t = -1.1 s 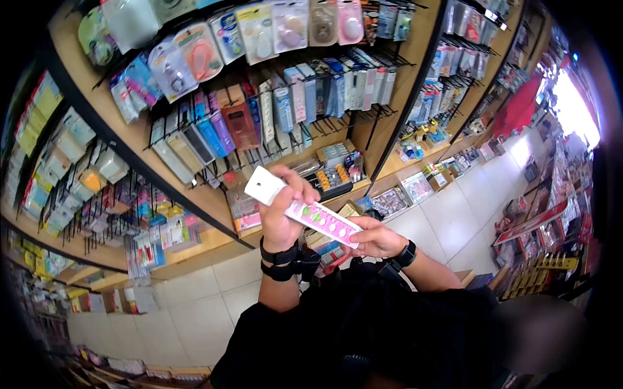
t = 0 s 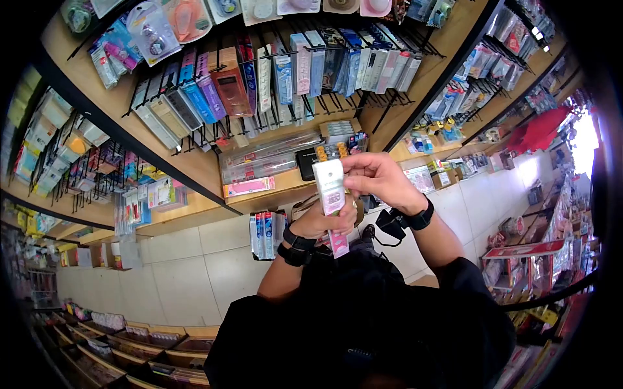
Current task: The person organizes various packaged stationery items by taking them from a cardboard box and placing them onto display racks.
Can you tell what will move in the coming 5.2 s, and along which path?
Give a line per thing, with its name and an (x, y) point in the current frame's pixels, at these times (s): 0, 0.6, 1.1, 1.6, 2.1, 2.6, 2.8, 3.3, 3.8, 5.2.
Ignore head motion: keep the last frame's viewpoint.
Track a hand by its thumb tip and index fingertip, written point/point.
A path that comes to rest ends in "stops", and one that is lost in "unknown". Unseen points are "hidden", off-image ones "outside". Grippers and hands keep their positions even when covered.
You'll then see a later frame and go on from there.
pink ruler pack with white header: (333, 207) (365, 190) (357, 194) (356, 193) (333, 179) (331, 148) (329, 146) (327, 146) (326, 146) (313, 110)
left hand: (349, 222)/(339, 213) (391, 172)/(393, 167) (389, 200)/(382, 200) (383, 203)/(382, 206) (334, 188)/(334, 187) (331, 160)/(331, 160) (330, 158)/(330, 158) (330, 156)/(328, 156) (329, 156)/(328, 156) (301, 172)/(296, 172)
right hand: (348, 176)/(336, 164) (378, 139)/(374, 140) (364, 138)/(359, 138) (364, 140)/(361, 142) (335, 142)/(333, 142) (329, 114)/(327, 110) (329, 110)/(328, 107) (329, 110)/(328, 108) (327, 110)/(326, 108) (312, 104)/(311, 101)

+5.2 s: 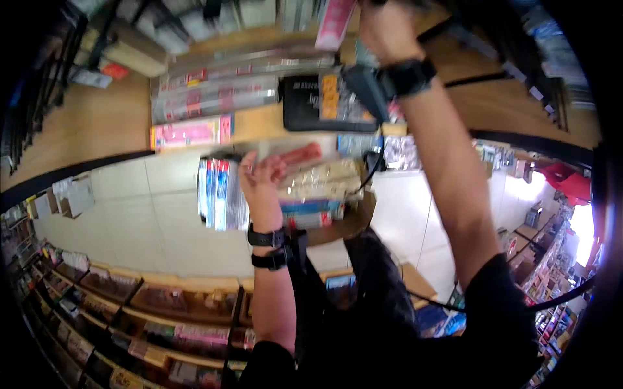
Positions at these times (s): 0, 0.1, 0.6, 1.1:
pink ruler pack with white header: (336, 19) (333, 39) (335, 33) (338, 27)
left hand: (273, 164)/(263, 154) (247, 185)/(240, 178) (291, 218)/(291, 218) (287, 218)/(289, 216)
right hand: outside outside (341, 202)/(340, 194) (307, 131)/(308, 128)

